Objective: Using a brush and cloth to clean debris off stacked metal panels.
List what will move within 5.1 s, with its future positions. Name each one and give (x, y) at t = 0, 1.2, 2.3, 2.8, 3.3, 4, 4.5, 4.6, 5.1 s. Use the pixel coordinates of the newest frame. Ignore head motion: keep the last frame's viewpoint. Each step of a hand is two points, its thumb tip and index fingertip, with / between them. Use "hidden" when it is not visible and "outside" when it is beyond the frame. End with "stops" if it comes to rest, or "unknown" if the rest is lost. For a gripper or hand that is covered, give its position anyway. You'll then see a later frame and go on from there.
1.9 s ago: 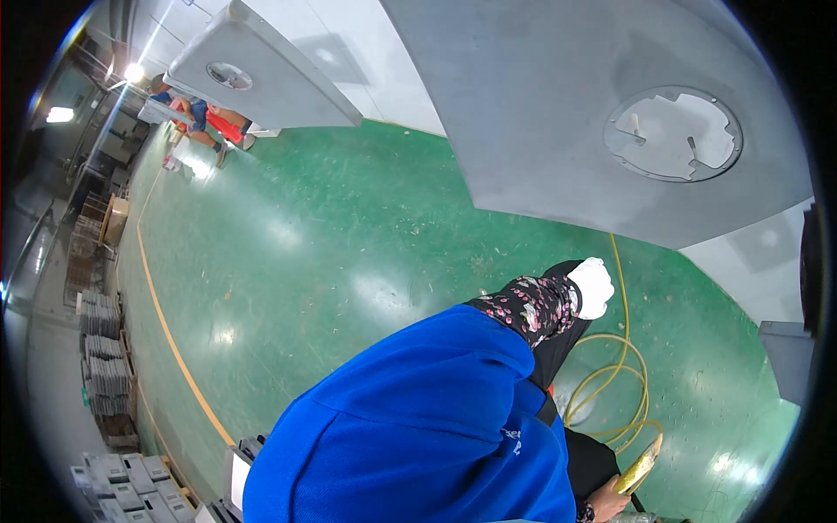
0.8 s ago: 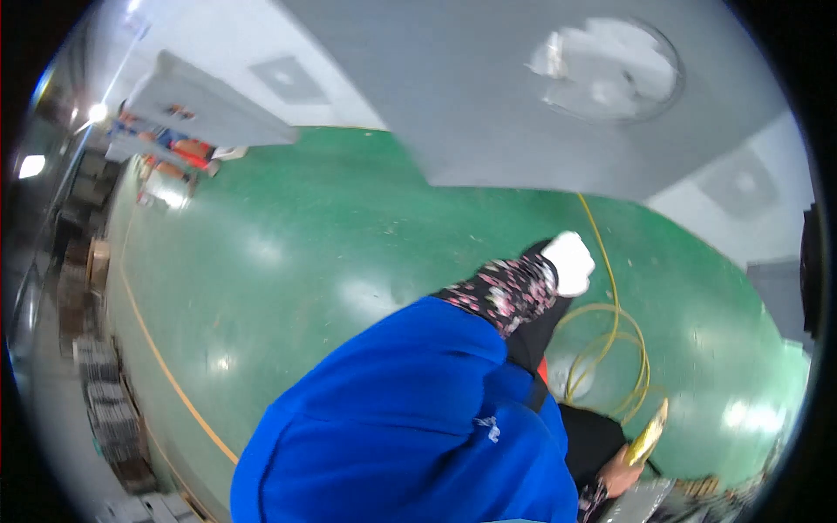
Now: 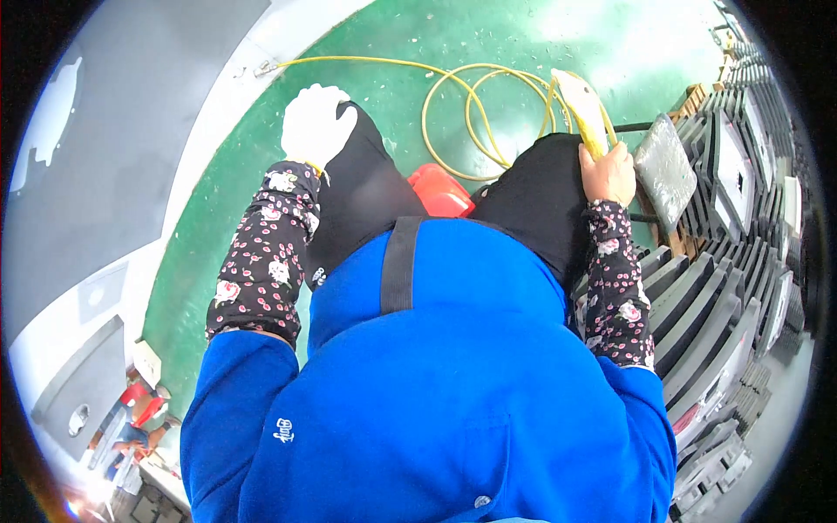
yellow-taped brush with air hose: (583, 111) (535, 129) (510, 153) (533, 148) (545, 189) (589, 320) (591, 256) (607, 310) (631, 346)
red plastic stool: (439, 194) (438, 187) (417, 193) (384, 167) stops
left hand: (350, 110)/(343, 102) (420, 207)/(385, 215) (427, 221)/(414, 237) (348, 183)/(336, 172) (385, 179)/(390, 168) (409, 196)/(425, 188) (397, 198)/(413, 190) (395, 196)/(411, 188) (399, 185)/(406, 175)
right hand: (582, 147)/(615, 149) (542, 165)/(571, 153) (536, 188)/(561, 153) (554, 178)/(572, 147) (595, 217)/(595, 195) (670, 344)/(670, 293) (672, 266)/(674, 229) (683, 299)/(685, 256) (699, 356)/(704, 315)

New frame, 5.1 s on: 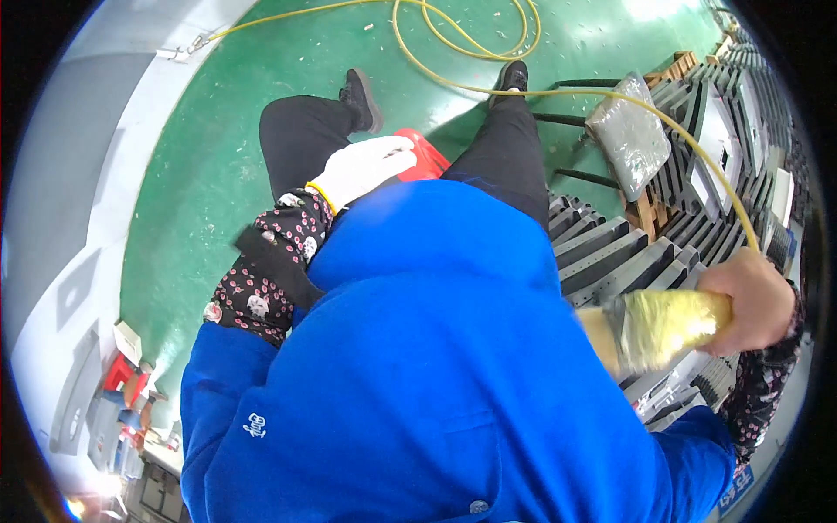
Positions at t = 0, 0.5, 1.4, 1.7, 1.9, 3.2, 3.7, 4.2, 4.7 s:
yellow-taped brush with air hose: (654, 329) (584, 292) (539, 207) (449, 222) (475, 174) (460, 149) (502, 130) (489, 187) (636, 150)
left hand: (406, 164)/(409, 151) (408, 156)/(409, 150) (406, 158)/(408, 146) (405, 147)/(405, 147) (377, 139)/(389, 128) (471, 172)/(457, 138) (475, 152)/(487, 81) (476, 159)/(481, 137) (601, 184)/(624, 160)
right hand: (711, 342)/(716, 307) (669, 276)/(676, 250) (608, 163)/(612, 154) (550, 130)/(539, 112) (560, 119)/(545, 106) (468, 164)/(481, 135) (507, 135)/(532, 124) (488, 204)/(497, 158) (622, 177)/(646, 141)

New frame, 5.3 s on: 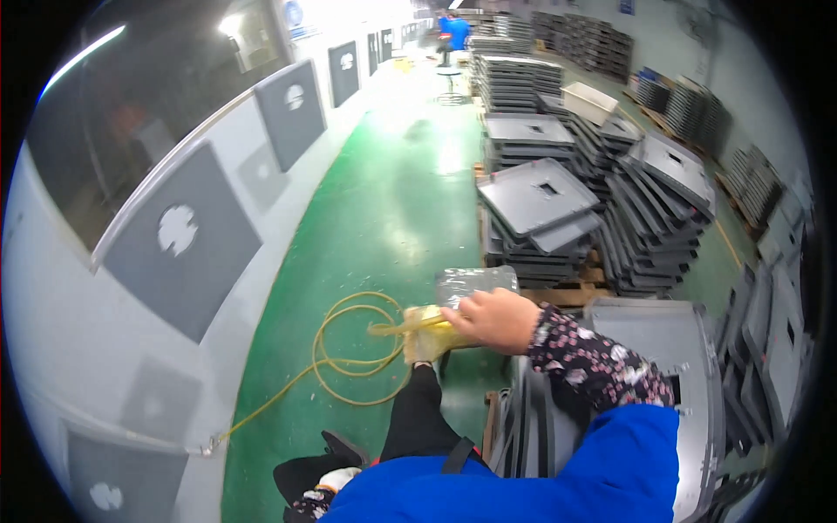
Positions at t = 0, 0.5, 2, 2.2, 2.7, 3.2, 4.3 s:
yellow-taped brush with air hose: (434, 332) hidden hidden hidden hidden hidden (574, 266)
left hand: (370, 476)/(364, 472) (372, 464)/(373, 462) (367, 460)/(365, 459) (366, 465)/(365, 464) (367, 461)/(363, 460) (364, 463)/(361, 461) (371, 467)/(367, 463)
right hand: (478, 326)/(448, 308) (502, 337)/(479, 304) (491, 341)/(479, 313) (494, 342)/(485, 315) (483, 347)/(475, 324) (461, 348)/(453, 325) (588, 313)/(593, 293)

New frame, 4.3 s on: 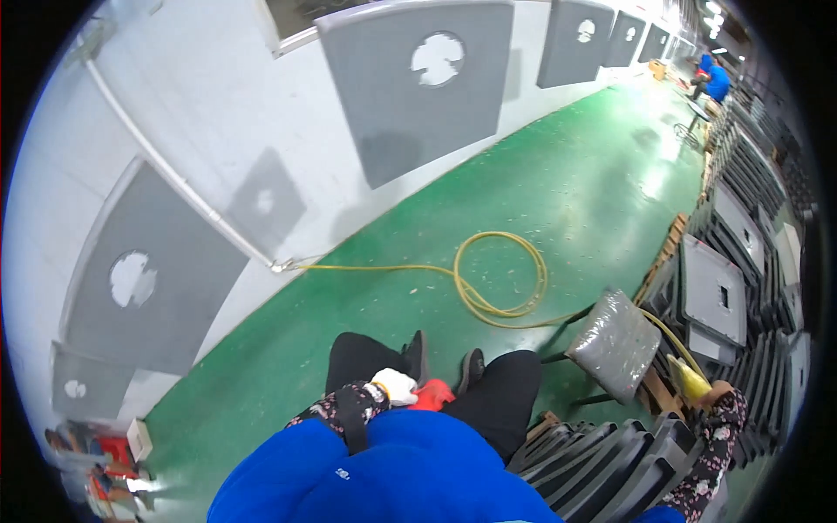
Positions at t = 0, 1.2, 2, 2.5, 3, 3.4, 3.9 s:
right hand: (665, 426)/(679, 414) (688, 405)/(701, 399) stops

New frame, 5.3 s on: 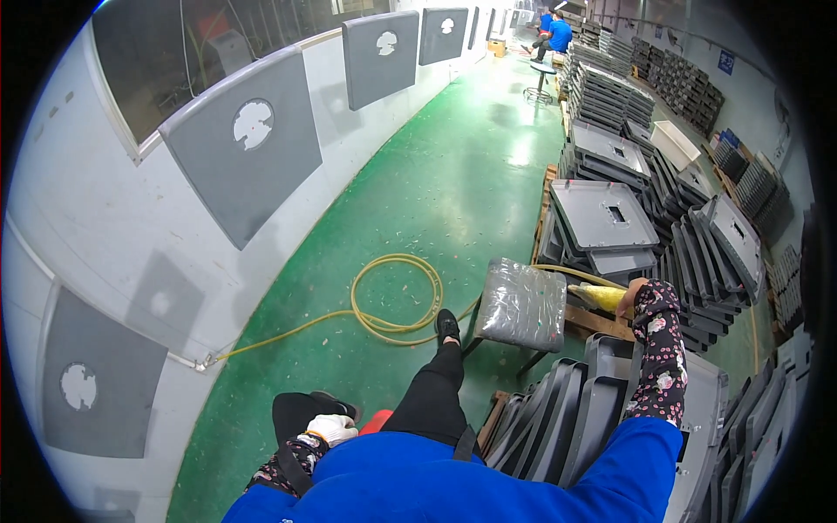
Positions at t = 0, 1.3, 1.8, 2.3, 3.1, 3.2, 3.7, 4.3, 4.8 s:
yellow-taped brush with air hose: (600, 297) (599, 296) (599, 296) (599, 296) (600, 297) (600, 297) (600, 297) (600, 299) (593, 278)
left hand: (357, 432)/(352, 424) (357, 432)/(351, 423) (357, 432)/(352, 423) (357, 432)/(351, 424) (357, 431)/(352, 423) (357, 431)/(352, 423) (358, 431)/(352, 423) (357, 431)/(352, 423) (251, 320)/(231, 309)
right hand: (619, 317)/(632, 302) (618, 317)/(633, 301) (618, 317)/(632, 301) (618, 317)/(632, 301) (617, 316)/(632, 302) (617, 316)/(632, 301) (618, 316)/(631, 301) (619, 318)/(634, 303) (621, 296)/(621, 278)

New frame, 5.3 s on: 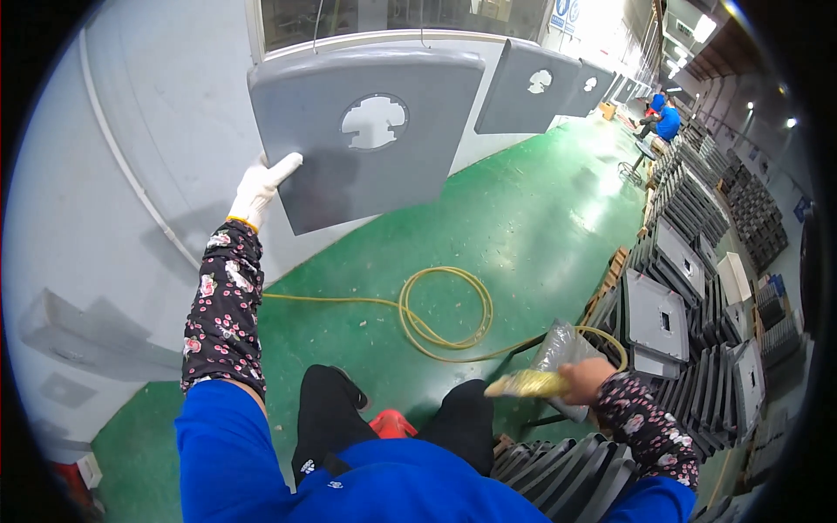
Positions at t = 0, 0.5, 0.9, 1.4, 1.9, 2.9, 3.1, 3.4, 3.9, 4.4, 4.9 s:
yellow-taped brush with air hose: (528, 384) (486, 217) (465, 192) (437, 408) (435, 399) (437, 398) (436, 398) (412, 405) (354, 277) (441, 383) (433, 392)
grey metal panel with round cutout: (369, 137) (362, 138) (343, 139) (318, 150) (311, 157) (232, 200) (220, 203) (215, 204) (187, 221) (202, 231) (242, 215)
left hand: (296, 159)/(284, 152) (301, 175)/(300, 172) (289, 186)/(291, 182) (242, 198)/(247, 193) (244, 132)/(221, 101) (156, 120)/(177, 115) (159, 125)/(175, 119) (158, 139)/(169, 131) (156, 143)/(163, 130) (148, 176)/(150, 167) (160, 137)/(173, 142)
right hand: (566, 398)/(569, 381) (474, 288)/(483, 242) (451, 252)/(472, 205) (461, 423)/(450, 400) (453, 422)/(451, 396) (455, 421)/(455, 391) (456, 422)/(456, 391) (444, 422)/(430, 389) (385, 310)/(376, 266) (462, 400)/(454, 375) (454, 410)/(451, 385)

